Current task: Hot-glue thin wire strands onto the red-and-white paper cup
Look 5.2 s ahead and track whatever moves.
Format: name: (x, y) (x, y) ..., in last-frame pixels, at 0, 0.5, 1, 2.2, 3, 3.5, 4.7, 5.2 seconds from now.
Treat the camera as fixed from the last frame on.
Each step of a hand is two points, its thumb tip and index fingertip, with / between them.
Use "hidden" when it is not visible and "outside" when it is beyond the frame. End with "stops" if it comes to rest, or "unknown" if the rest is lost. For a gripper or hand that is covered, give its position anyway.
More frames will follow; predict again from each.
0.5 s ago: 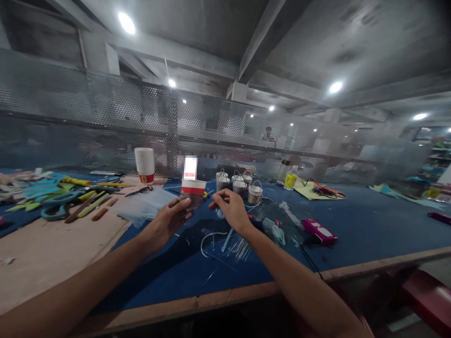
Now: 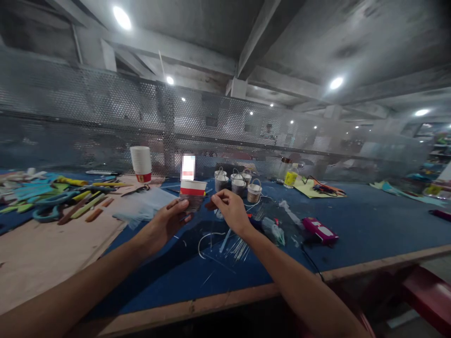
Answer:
left hand: (190, 201)/(196, 196) (191, 203)/(199, 198) (194, 205)/(201, 200) (198, 209)/(200, 200) (196, 210)/(202, 201) (195, 206)/(200, 199) stops

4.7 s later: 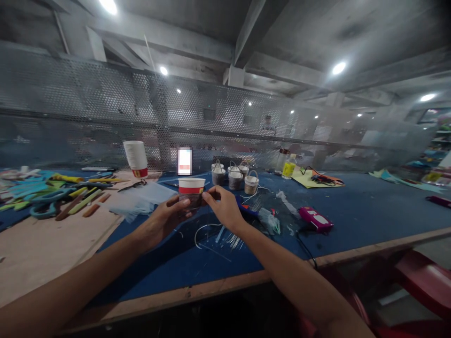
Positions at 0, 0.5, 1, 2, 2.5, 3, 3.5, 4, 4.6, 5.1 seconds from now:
red-and-white paper cup: (191, 192) (189, 191) (181, 186) (184, 186) (184, 187) (187, 189) stops
blue hot glue gun: (247, 211) (247, 211) (247, 211) (238, 204) (230, 177) (220, 200) (218, 202) stops
left hand: (191, 200)/(197, 194) (192, 198)/(197, 193) (182, 193)/(186, 197) (182, 197)/(186, 194) (182, 195)/(187, 192) (184, 198)/(192, 192) (186, 200)/(193, 195) stops
right hand: (204, 193)/(206, 198) (205, 191)/(205, 196) (182, 223)/(184, 220) (240, 207)/(245, 203) (223, 188)/(224, 195) (212, 211)/(221, 214) (213, 214)/(222, 216) stops

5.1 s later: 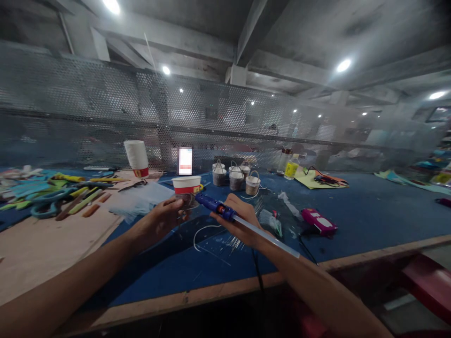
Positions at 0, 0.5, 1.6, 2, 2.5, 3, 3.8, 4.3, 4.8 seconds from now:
blue hot glue gun: (218, 207) (219, 207) (221, 205) (222, 205) (222, 203) (223, 203) (235, 201) (243, 209) (248, 213)
left hand: (185, 201)/(192, 198) (185, 201)/(191, 197) (184, 201)/(192, 195) (184, 200)/(191, 195) (181, 199)/(189, 195) (180, 199)/(190, 193) (180, 198)/(183, 194) (182, 199)/(188, 193) (186, 200)/(189, 190)
right hand: (214, 218)/(224, 217) (215, 215)/(224, 217) (217, 212)/(227, 216) (217, 211)/(227, 216) (217, 210)/(228, 215) (217, 210)/(228, 215) (240, 208)/(242, 200) (248, 213)/(250, 206) (185, 215)/(192, 210)

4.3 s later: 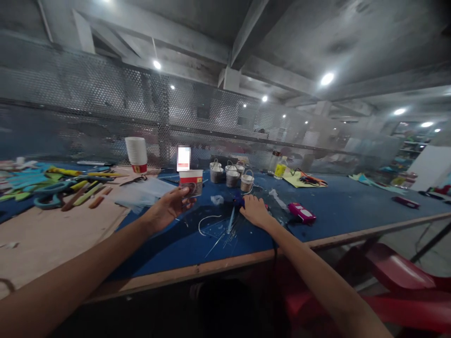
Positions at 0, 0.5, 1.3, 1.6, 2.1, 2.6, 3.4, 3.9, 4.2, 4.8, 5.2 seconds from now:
left hand: (190, 191)/(193, 186) (194, 191)/(195, 183) (193, 188)/(197, 184) (192, 189)/(197, 183) (193, 190)/(199, 185) (192, 191)/(199, 186) (194, 193)/(194, 188) (200, 196)/(198, 189) stops
right hand: (243, 206)/(245, 200) (193, 204)/(197, 201) (207, 183)/(206, 189) (209, 182)/(208, 188) (210, 183)/(208, 189) (209, 184)/(209, 190) (210, 184)/(210, 191) (205, 187)/(207, 191) stops

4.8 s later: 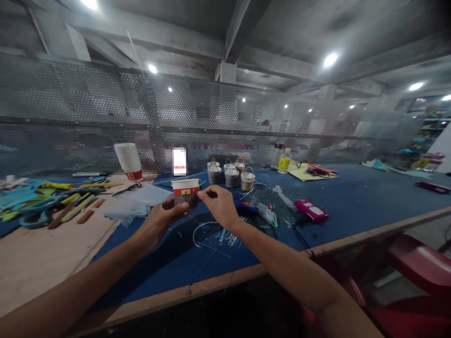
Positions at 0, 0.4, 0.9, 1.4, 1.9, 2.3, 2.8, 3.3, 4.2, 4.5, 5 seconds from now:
red-and-white paper cup: (186, 193) (186, 193) (187, 193) (182, 190) (184, 192) (185, 193) (184, 193) (178, 190) stops
blue hot glue gun: (245, 207) (245, 207) (245, 207) (245, 207) (245, 207) (245, 207) (245, 207) (245, 207) (238, 205) (240, 197) (216, 183)
thin wire strand: hidden hidden hidden (191, 195) hidden hidden hidden (181, 200) hidden hidden hidden
left hand: (189, 203)/(190, 195) (189, 203)/(192, 197) (189, 202)/(193, 196) (184, 198)/(190, 194) (188, 202)/(192, 193) (189, 202)/(192, 194) (188, 201)/(192, 194) (184, 198)/(186, 193) (179, 198)/(180, 194) (179, 197)/(182, 194) (182, 199)/(183, 192)
right hand: (199, 192)/(200, 198) (200, 192)/(202, 197) (202, 187)/(201, 196) (192, 198)/(195, 201) (196, 194)/(199, 197) (198, 195)/(201, 198) (196, 193)/(199, 198) (181, 215)/(186, 215) (242, 210)/(244, 203) (244, 202)/(246, 198) (211, 194)/(212, 193)

